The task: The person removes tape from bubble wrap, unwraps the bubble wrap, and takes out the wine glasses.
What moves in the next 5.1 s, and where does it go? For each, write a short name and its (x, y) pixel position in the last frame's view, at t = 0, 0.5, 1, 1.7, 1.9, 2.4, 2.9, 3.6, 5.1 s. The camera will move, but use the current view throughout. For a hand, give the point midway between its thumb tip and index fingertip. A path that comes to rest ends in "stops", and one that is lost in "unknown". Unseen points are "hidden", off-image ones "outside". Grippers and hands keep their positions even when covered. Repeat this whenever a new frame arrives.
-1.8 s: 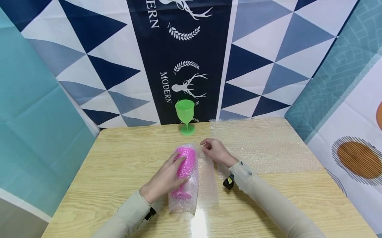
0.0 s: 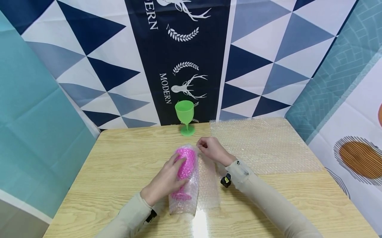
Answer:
pink plastic wine glass: (185, 172) (186, 172) (186, 172) (185, 173) (185, 173) (184, 172) (183, 172) (174, 174) (174, 174)
right hand: (204, 148) (209, 148) (214, 149) (216, 148) (216, 146) (213, 160) (214, 164) stops

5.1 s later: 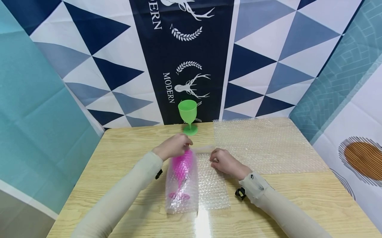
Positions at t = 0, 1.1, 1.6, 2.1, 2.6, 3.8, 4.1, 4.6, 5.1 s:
clear bubble wrap sheet: (195, 180) (193, 180) (193, 180) (192, 181) (193, 181) (193, 181) (193, 182) (191, 182) (187, 181)
left hand: (196, 147) (180, 147) (177, 145) (174, 147) (175, 147) (177, 147) (174, 147) (166, 148) (164, 146)
right hand: (217, 163) (218, 163) (218, 163) (214, 161) (197, 147) (197, 149) (199, 148) stops

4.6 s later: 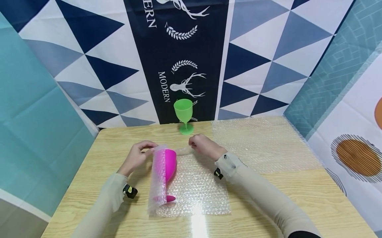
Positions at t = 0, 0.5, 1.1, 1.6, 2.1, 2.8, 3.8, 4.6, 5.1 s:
clear bubble wrap sheet: (187, 181) (183, 181) (181, 181) (178, 180) (178, 181) stops
left hand: (162, 147) (159, 145) (158, 147) (151, 147) (148, 147) (153, 154) (147, 151) (138, 153) (135, 156)

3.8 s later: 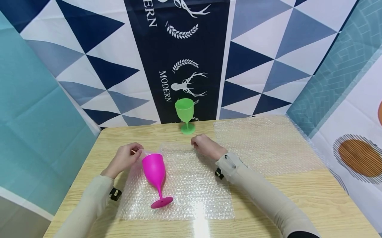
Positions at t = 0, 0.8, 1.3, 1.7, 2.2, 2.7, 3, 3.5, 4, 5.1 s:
pink plastic wine glass: (156, 177) (156, 177) (156, 177) (156, 177) (156, 177) (156, 177) (156, 177) (156, 177) (167, 172) (165, 175)
left hand: (148, 151) (139, 153) (137, 156) (138, 158) (138, 154) (150, 166) (153, 172) (155, 178) stops
right hand: (199, 146) (200, 145) (200, 145) (202, 143) (200, 143) (191, 161) (189, 169) (185, 177) (182, 183) (179, 190)

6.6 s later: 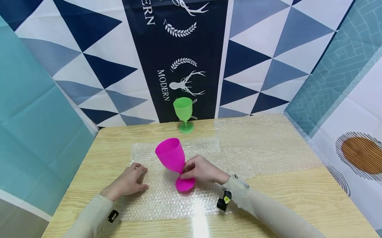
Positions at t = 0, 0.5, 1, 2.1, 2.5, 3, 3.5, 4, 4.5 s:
pink plastic wine glass: (175, 162) (180, 151) (186, 141) (191, 125) (193, 124) (198, 121) (201, 120) stops
right hand: (186, 177) (190, 165) (193, 155) (197, 138) (199, 136) (203, 132) (205, 130) stops

